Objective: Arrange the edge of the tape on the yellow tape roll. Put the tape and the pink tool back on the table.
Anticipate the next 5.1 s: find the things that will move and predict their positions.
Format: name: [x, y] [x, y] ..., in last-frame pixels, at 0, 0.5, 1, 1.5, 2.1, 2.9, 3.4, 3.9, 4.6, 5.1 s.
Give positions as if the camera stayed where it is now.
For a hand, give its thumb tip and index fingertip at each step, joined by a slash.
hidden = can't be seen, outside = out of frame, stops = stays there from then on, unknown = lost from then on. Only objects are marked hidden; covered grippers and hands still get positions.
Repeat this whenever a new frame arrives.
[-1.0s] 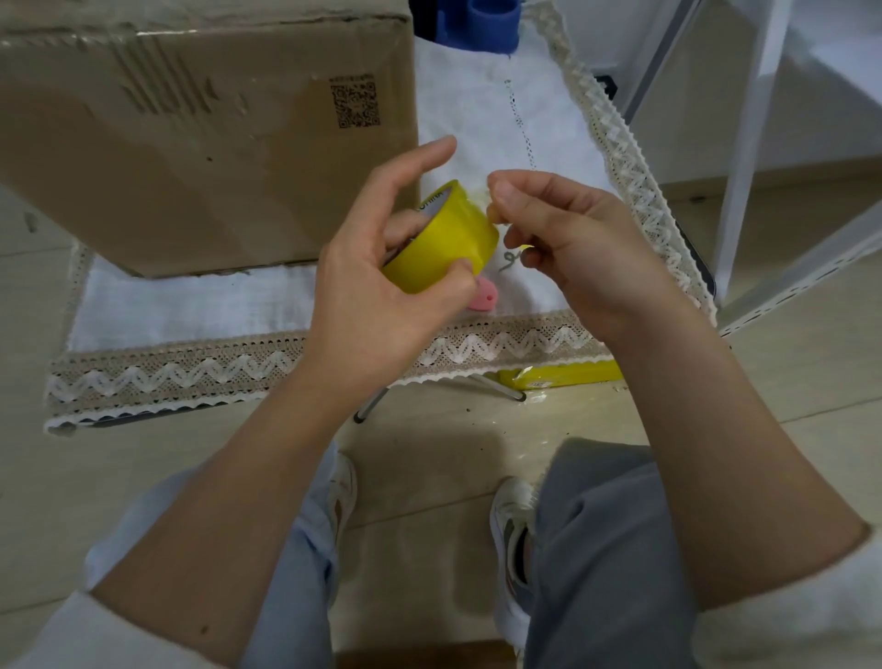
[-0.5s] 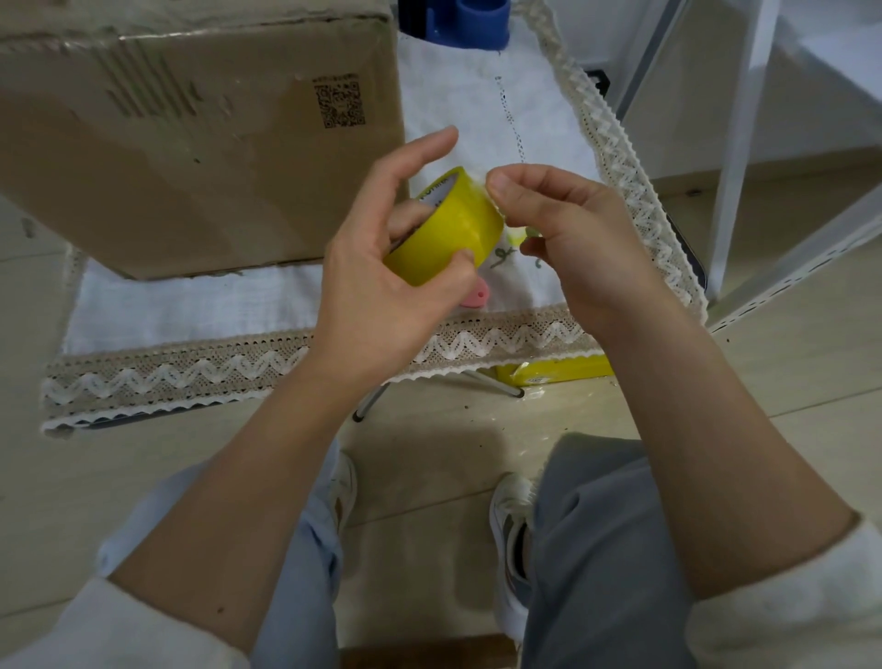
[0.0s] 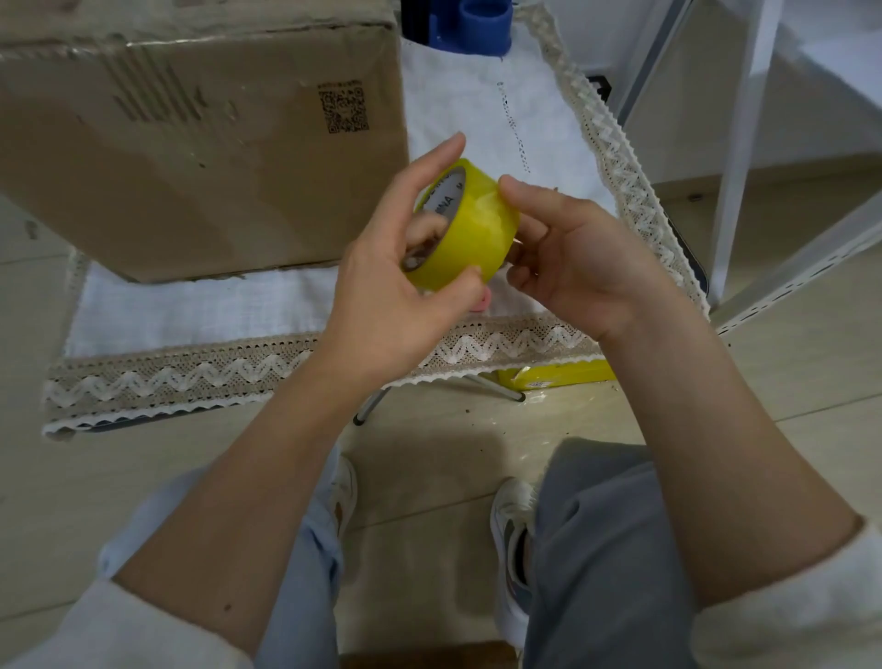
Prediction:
yellow tape roll: [463, 226] [474, 210] [476, 215] [492, 197] [492, 188] [471, 62] [461, 76] stops
small pink oval cutter: [481, 299] [481, 299] [481, 299] [481, 299] [481, 299] [481, 299] [481, 299] [456, 286] [489, 214] [518, 119]
left hand: [474, 270]/[455, 140] [460, 190]/[450, 190] [452, 179]/[454, 156] [475, 196]/[465, 191] [466, 195]/[471, 192] [483, 210]/[493, 198] [469, 219]/[482, 204] [419, 249]/[445, 227] [441, 249]/[477, 223] [501, 257]/[502, 221]
right hand: [497, 188]/[489, 202] [491, 179]/[506, 171] [484, 245]/[482, 214] [506, 224]/[510, 196] [504, 223]/[508, 197] [486, 91]/[483, 55] [474, 101]/[465, 65] [434, 273]/[456, 256] [483, 238]/[493, 219] [510, 138]/[526, 120]

